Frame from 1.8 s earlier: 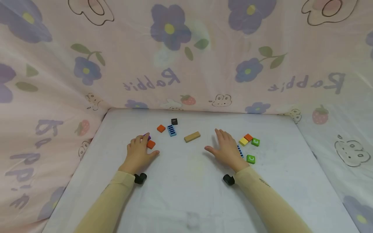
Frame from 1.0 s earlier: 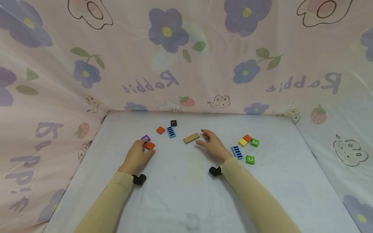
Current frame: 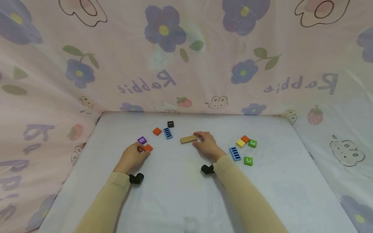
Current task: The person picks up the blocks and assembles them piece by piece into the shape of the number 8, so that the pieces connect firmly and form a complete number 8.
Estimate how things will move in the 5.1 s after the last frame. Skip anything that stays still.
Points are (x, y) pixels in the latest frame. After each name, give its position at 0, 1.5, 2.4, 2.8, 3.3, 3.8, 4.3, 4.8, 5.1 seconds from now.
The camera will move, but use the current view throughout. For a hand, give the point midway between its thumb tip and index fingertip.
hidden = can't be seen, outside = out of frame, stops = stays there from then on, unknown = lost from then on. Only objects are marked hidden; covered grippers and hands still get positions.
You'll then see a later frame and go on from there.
plain wooden rectangular block: (189, 139) (187, 142) (185, 151) stops
orange square tile: (148, 148) (172, 153) (171, 146) stops
left hand: (147, 152) (172, 155) (172, 147) (172, 148) (173, 148) (174, 148) (174, 147) stops
right hand: (195, 138) (194, 143) (193, 152) stops

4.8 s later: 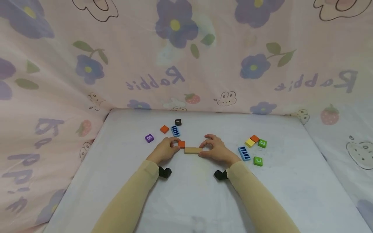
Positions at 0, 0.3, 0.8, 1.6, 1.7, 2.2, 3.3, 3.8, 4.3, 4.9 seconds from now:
purple tile marked 8: (149, 138) (149, 138) (149, 138) (150, 138) (150, 138) (150, 138) (171, 156) (179, 156) stops
left hand: (181, 145) (179, 143) (164, 138) (149, 140) (149, 140) (150, 141) (173, 159) (179, 159) (182, 159) (182, 158)

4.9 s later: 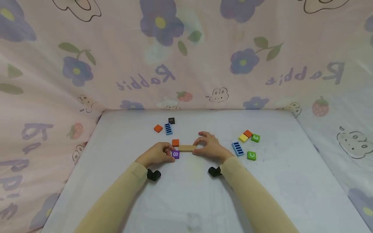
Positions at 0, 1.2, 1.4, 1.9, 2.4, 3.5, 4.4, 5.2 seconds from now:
green tile marked C: (251, 155) (251, 155) (251, 155) (251, 155) (251, 156) (252, 153) (203, 141) (199, 142)
right hand: (195, 150) (195, 149) (199, 149) (244, 152) (255, 157) (255, 155) (205, 144) (202, 143)

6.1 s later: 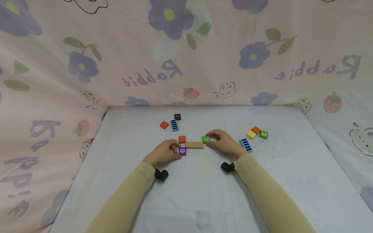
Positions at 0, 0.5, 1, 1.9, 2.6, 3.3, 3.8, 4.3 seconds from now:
green tile marked 3: (263, 134) (263, 134) (263, 134) (263, 134) (264, 135) (264, 134) (258, 133) (215, 149)
right hand: (208, 141) (208, 140) (209, 141) (213, 138) (271, 132) (268, 136) (259, 134) (219, 151)

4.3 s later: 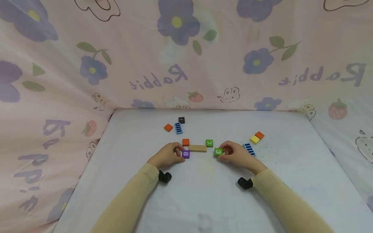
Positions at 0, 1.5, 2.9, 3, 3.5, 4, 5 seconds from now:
green tile marked 3: (219, 152) (210, 155) stops
yellow square tile: (255, 139) (255, 139) (255, 139) (255, 139) (254, 139) (253, 139) (237, 129)
right hand: (222, 155) (212, 158) (262, 140) (262, 140) (260, 143) (258, 143) (241, 132)

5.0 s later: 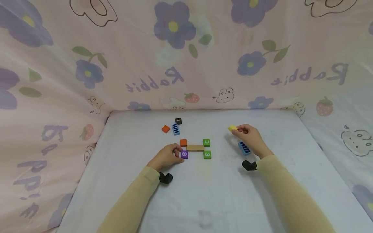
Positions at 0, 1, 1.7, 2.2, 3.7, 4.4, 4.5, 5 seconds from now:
yellow square tile: (233, 128) (209, 131) (208, 133) (205, 134) stops
right hand: (237, 131) (213, 134) (213, 133) (211, 134) (211, 131) (206, 133) stops

